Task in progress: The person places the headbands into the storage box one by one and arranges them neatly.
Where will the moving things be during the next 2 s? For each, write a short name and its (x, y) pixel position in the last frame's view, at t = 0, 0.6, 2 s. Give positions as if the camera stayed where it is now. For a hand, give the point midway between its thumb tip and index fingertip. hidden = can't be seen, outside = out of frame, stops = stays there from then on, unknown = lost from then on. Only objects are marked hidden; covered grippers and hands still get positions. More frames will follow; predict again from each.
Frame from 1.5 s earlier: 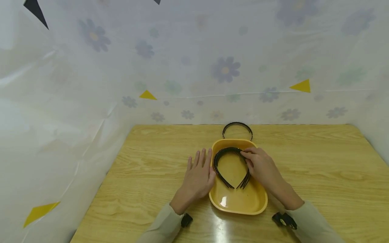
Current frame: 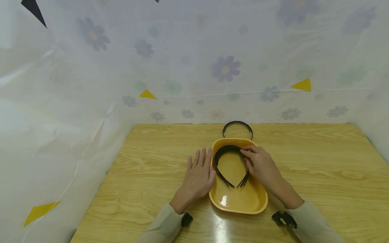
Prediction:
right hand: (244, 154) (251, 147) (252, 127)

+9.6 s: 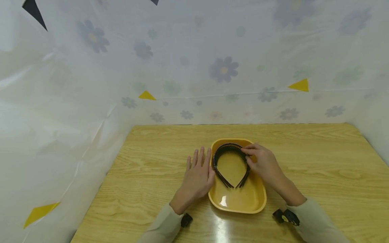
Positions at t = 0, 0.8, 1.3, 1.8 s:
right hand: (245, 155) (244, 156) (247, 152) (268, 141)

